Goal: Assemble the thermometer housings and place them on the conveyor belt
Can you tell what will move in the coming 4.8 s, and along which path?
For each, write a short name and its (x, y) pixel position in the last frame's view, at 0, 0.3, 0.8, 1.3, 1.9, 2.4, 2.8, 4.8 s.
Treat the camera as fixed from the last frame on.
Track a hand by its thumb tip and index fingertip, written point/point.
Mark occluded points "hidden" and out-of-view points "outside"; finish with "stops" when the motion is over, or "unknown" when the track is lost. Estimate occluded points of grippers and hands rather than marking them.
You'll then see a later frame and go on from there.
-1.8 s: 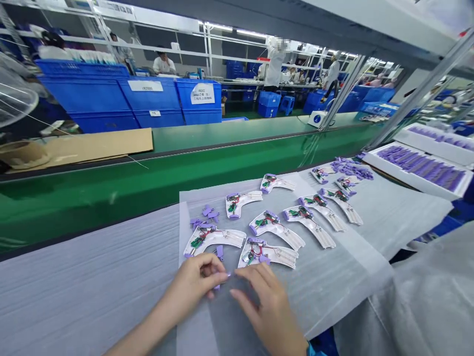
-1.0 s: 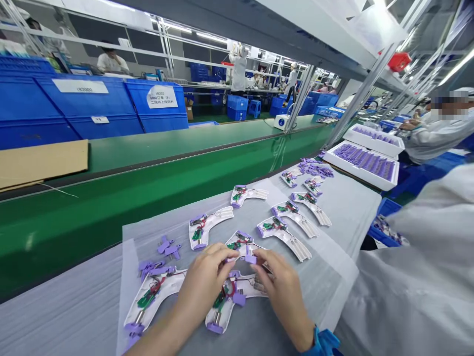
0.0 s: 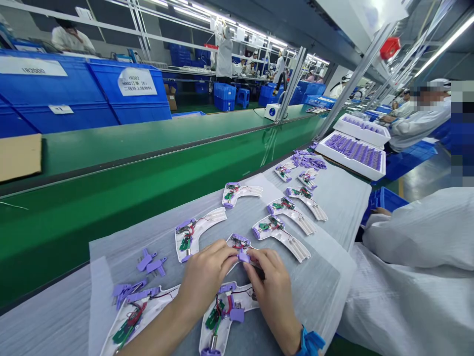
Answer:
right hand: (248, 262)/(246, 255) (248, 262)/(246, 255) (248, 262)/(246, 255) (248, 262)/(245, 257) (248, 263)/(246, 256) (247, 260)/(245, 256) (246, 260)/(243, 254) (256, 303)/(248, 279)

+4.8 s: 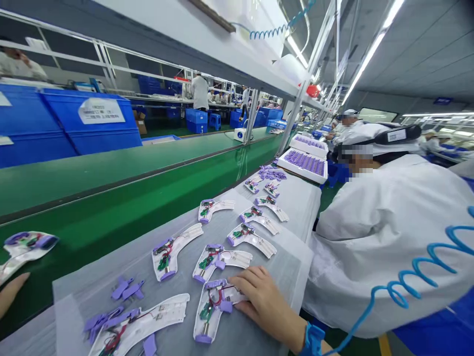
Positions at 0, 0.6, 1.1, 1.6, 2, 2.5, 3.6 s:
purple trigger with spring: (150, 345) (150, 345) (150, 345) outside (248, 301) (262, 257) (261, 237)
right hand: (235, 305)/(226, 284) outside outside outside (252, 312)/(243, 294) (267, 259)/(264, 252) (264, 240)/(262, 237)

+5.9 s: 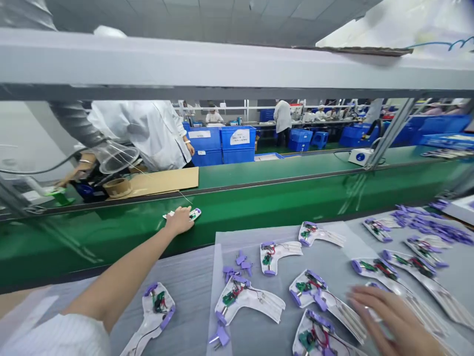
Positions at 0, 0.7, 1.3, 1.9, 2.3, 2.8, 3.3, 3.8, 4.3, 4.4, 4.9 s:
white thermometer housing with wiring: (185, 215) outside hidden hidden hidden hidden hidden hidden hidden hidden hidden
purple trigger with spring: (221, 336) (217, 340) outside (426, 309) (428, 280) (395, 267) (391, 263) (387, 266) (386, 266) (385, 265) (385, 274)
left hand: (196, 218)/(194, 211) outside unknown
right hand: (338, 309)/(332, 302) (229, 346)/(221, 345) (350, 352)/(335, 342) (417, 322)/(417, 298) (428, 287)/(419, 279) (401, 269)/(392, 265) (402, 273)/(386, 264) (424, 277)/(402, 269) (404, 279)/(390, 265) (398, 275)/(387, 270) (410, 278)/(398, 271)

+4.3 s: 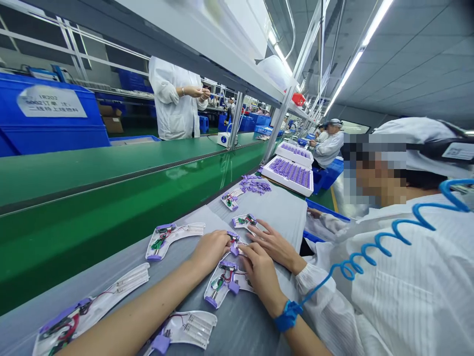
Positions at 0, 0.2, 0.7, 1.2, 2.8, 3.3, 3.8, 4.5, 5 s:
purple trigger with spring: hidden hidden hidden hidden hidden outside outside (187, 260) (184, 249)
left hand: (233, 248)/(229, 250) (230, 247)/(229, 249) (140, 292)/(151, 287) unknown
right hand: (244, 257)/(236, 250) (241, 255)/(236, 254) (246, 254)/(241, 250) (243, 288)/(242, 277) outside unknown

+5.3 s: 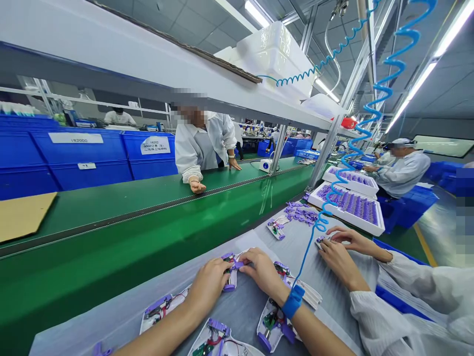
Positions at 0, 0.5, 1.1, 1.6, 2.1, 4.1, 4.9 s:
purple trigger with spring: hidden hidden hidden hidden hidden outside (170, 323)
left hand: (228, 275)/(236, 269) (233, 268)/(233, 271) (236, 269)/(233, 270) outside outside outside (142, 354)/(166, 335)
right hand: (241, 268)/(237, 264) (239, 270)/(238, 264) (243, 266)/(239, 266) (244, 273)/(241, 270) outside outside (176, 325)/(173, 321)

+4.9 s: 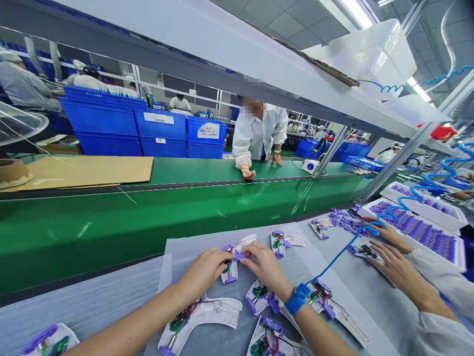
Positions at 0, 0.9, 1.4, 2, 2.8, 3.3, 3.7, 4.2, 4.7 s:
purple trigger with spring: (239, 256) (239, 258) (239, 259) (240, 259) (234, 255) (230, 253) (238, 258) (238, 262) (238, 262)
left hand: (225, 265)/(237, 262) (231, 260)/(236, 265) (229, 258)/(235, 265) (232, 258)/(235, 263) (229, 259)/(232, 266) (227, 259)/(230, 263) (230, 257)/(233, 264) (216, 240)/(222, 241) (199, 286)/(196, 290)
right hand: (242, 259)/(240, 256) (239, 263)/(237, 257) (238, 265)/(240, 263) (241, 266)/(241, 261) (235, 259)/(234, 262) (230, 260)/(232, 264) (244, 259)/(240, 260) (246, 263)/(243, 263) (238, 302)/(230, 305)

